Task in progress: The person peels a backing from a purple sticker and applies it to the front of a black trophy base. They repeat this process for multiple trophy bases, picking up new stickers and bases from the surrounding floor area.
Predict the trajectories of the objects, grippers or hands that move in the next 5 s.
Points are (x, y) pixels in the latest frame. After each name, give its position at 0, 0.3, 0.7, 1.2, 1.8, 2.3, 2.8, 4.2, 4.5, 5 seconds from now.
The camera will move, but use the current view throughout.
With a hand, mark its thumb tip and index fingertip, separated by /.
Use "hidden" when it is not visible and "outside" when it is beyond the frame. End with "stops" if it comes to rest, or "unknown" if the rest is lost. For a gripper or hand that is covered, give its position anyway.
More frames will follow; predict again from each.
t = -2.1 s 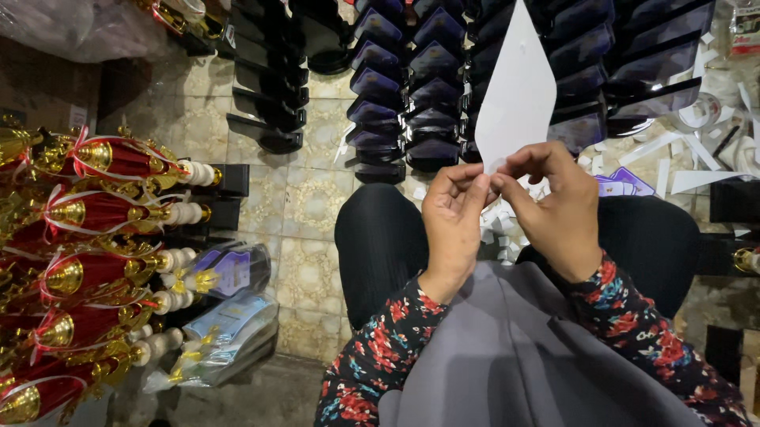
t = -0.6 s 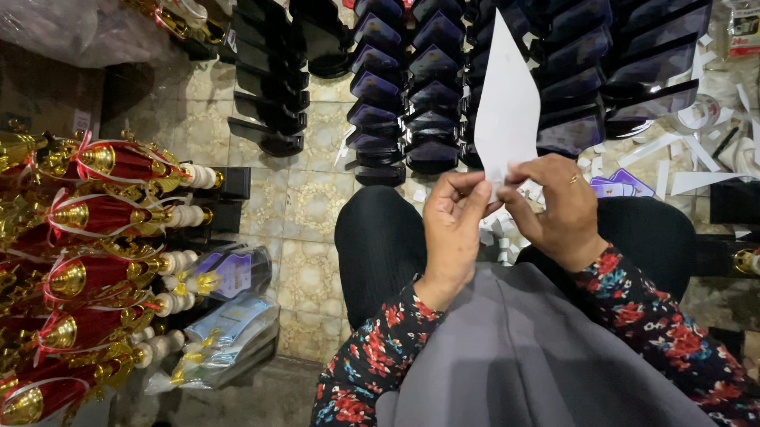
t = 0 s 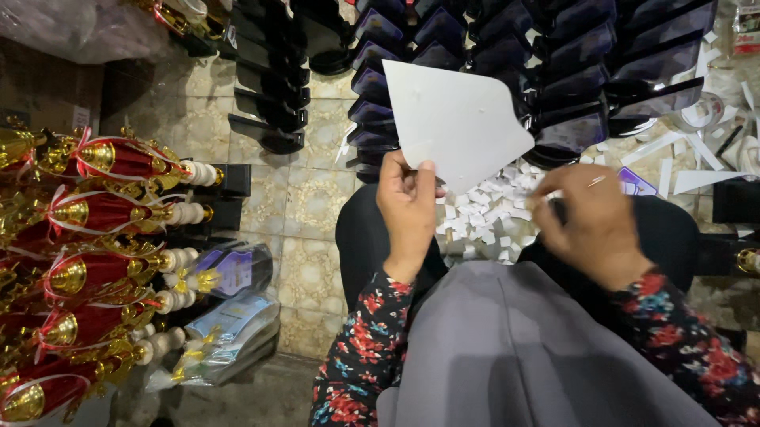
purple sticker with white back: (454, 122) (502, 136) (508, 138) (509, 139) (513, 151) (504, 163) (470, 172) (497, 155) (509, 160) (583, 139)
left hand: (432, 172)/(425, 171) (473, 190)/(467, 177) (483, 198)/(482, 186) (482, 205)/(481, 192) (475, 212)/(483, 199) (475, 197)/(486, 199) (439, 176)/(414, 153) (449, 177)/(438, 157) (454, 173)/(437, 139) (314, 66)/(287, 21)
right hand: (539, 205)/(540, 197) (529, 192)/(545, 180) (485, 186)/(511, 175) (486, 193)/(497, 182) (487, 193)/(496, 192) (492, 199)/(502, 180) (563, 193)/(572, 185) (544, 171)/(550, 159) (551, 172)/(564, 156) (612, 166)/(629, 158)

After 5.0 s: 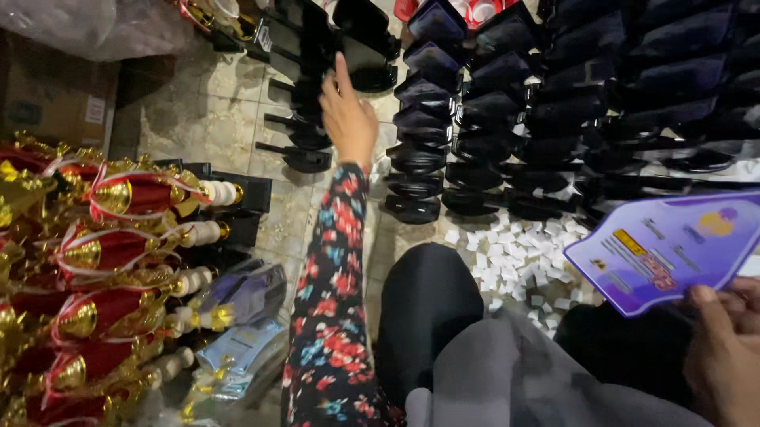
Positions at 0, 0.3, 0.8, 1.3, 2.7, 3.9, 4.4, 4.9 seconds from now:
purple sticker with white back: (671, 249) (671, 258) (654, 251) (626, 236) outside (655, 252) (655, 253) (648, 253)
black trophy base: (367, 68) (367, 68) (371, 76) (341, 160) (673, 229) (600, 263) (602, 265) (603, 257)
left hand: (362, 110)/(339, 63) (337, 66)/(334, 19) (351, 81)/(357, 68) (293, 155)/(291, 158) (617, 290)/(612, 247) (538, 280)/(582, 272) (550, 288)/(577, 280) (568, 297)/(564, 287)
right hand: (705, 293)/(727, 287) (714, 307)/(711, 316) (687, 297)/(709, 290) (680, 270)/(691, 271) outside (747, 276)/(727, 274) (740, 275)/(744, 273) (728, 274)/(731, 274)

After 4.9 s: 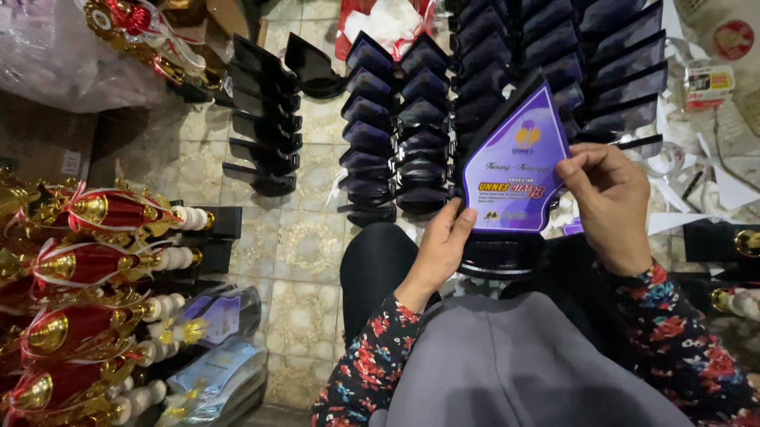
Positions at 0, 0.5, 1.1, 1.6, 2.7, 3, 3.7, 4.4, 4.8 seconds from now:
purple sticker with white back: (518, 168) (513, 174) (537, 209) (539, 221) (302, 190) (308, 200) (320, 207) stops
black trophy base: (508, 199) (506, 198) (524, 233) (525, 241) (300, 192) (308, 205) (321, 210) stops
left hand: (473, 217)/(475, 218) (473, 222)/(474, 224) (486, 250)/(483, 237) (485, 260)/(481, 250) (284, 193)/(281, 174) (289, 207)/(299, 201) (297, 222)/(303, 200) (343, 264)/(325, 237) (344, 262)/(329, 241)
right hand: (566, 167)/(570, 169) (559, 173)/(565, 181) (538, 206)/(564, 153) (587, 191)/(581, 207) (467, 217)/(464, 204) (480, 224)/(477, 213) (561, 191)/(562, 179) (599, 263)/(604, 253) (569, 265)/(606, 239)

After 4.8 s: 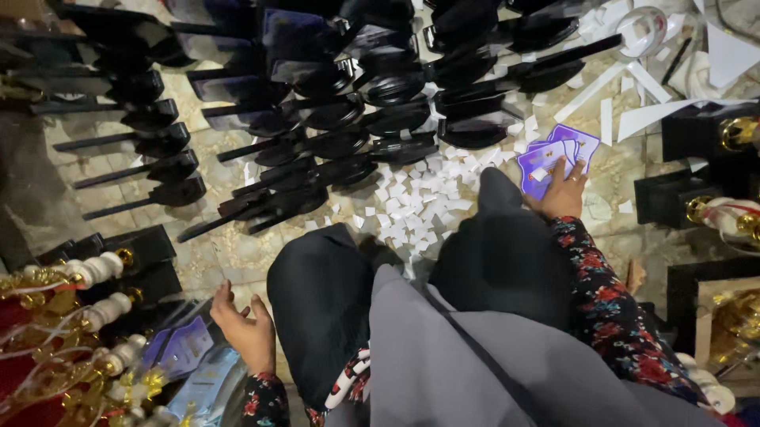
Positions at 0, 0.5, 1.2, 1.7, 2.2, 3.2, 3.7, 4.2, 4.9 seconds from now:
purple sticker with white back: (540, 166) (627, 164) (383, 304) (298, 381) (338, 364) (319, 359) (292, 348) (275, 291) (267, 311)
left hand: (253, 303)/(227, 287) (253, 295)/(232, 279) (378, 341)/(364, 340) (305, 400)/(299, 401) (314, 410)/(315, 393) (321, 361)/(315, 357) (297, 361)/(291, 349) (306, 364)/(294, 337) (334, 349)/(340, 332)
right hand: (524, 203)/(565, 162) (633, 194)/(634, 180) (443, 301)/(456, 276) (383, 352)/(380, 325) (387, 319)/(393, 313) (401, 309)/(411, 298) (400, 324)/(403, 317) (381, 328)/(384, 304) (350, 353)/(352, 345)

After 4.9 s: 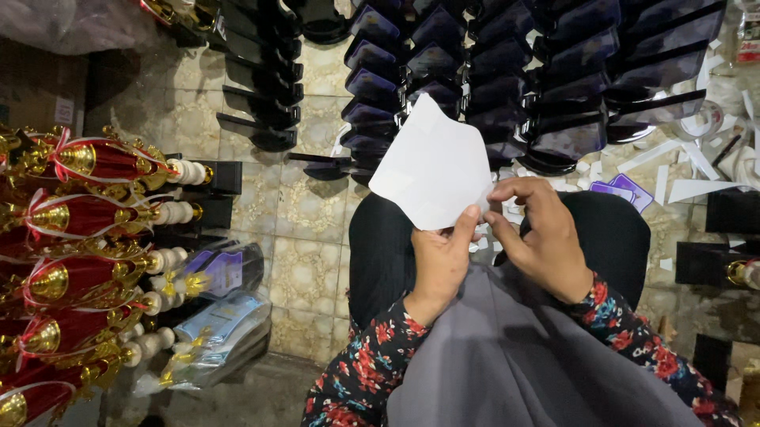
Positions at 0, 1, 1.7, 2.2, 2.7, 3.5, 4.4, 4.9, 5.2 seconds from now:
purple sticker with white back: (435, 164) (443, 162) (456, 157) (448, 154) (465, 160) (499, 180) (506, 164) (504, 161) (465, 186)
left hand: (478, 209)/(475, 208) (472, 208)/(472, 224) (462, 206)/(474, 252) (457, 206)/(473, 252) (461, 203)/(471, 238) (469, 204)/(474, 206) (474, 224)/(484, 219) (479, 218)/(486, 207) (456, 211)/(451, 163)
right hand: (489, 217)/(501, 202) (494, 216)/(504, 205) (505, 220)/(509, 215) (502, 221)/(504, 215) (502, 233)/(508, 229) (498, 214)/(511, 216) (482, 211)/(493, 206) (488, 204)/(494, 206) (477, 228)/(480, 227)

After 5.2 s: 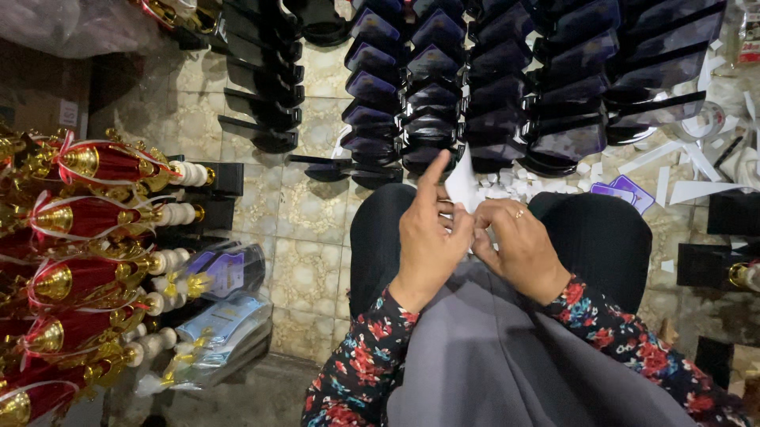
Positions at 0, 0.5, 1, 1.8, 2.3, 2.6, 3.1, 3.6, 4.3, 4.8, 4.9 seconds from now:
purple sticker with white back: (464, 187) (479, 181) (516, 168) (514, 157) (493, 156) (501, 165) (543, 140) (504, 126) (494, 120) (547, 152) (562, 145)
left hand: (456, 212)/(451, 165) (447, 201)/(437, 168) (465, 212)/(458, 199) (475, 214)/(467, 213) (474, 215)/(464, 203) (437, 194)/(424, 177) (476, 201)/(475, 191) (469, 201)/(475, 193) (465, 200)/(471, 194) (483, 212)/(497, 193) (487, 215)/(501, 195)
right hand: (476, 230)/(480, 229) (481, 231)/(490, 222) (490, 220)/(504, 205) (486, 208)/(496, 204) (489, 202)/(494, 203) (482, 254)/(494, 249) (489, 197)/(509, 192) (484, 192)/(499, 180) (480, 189)/(490, 193) (509, 197)/(496, 200) (512, 200)/(502, 200)

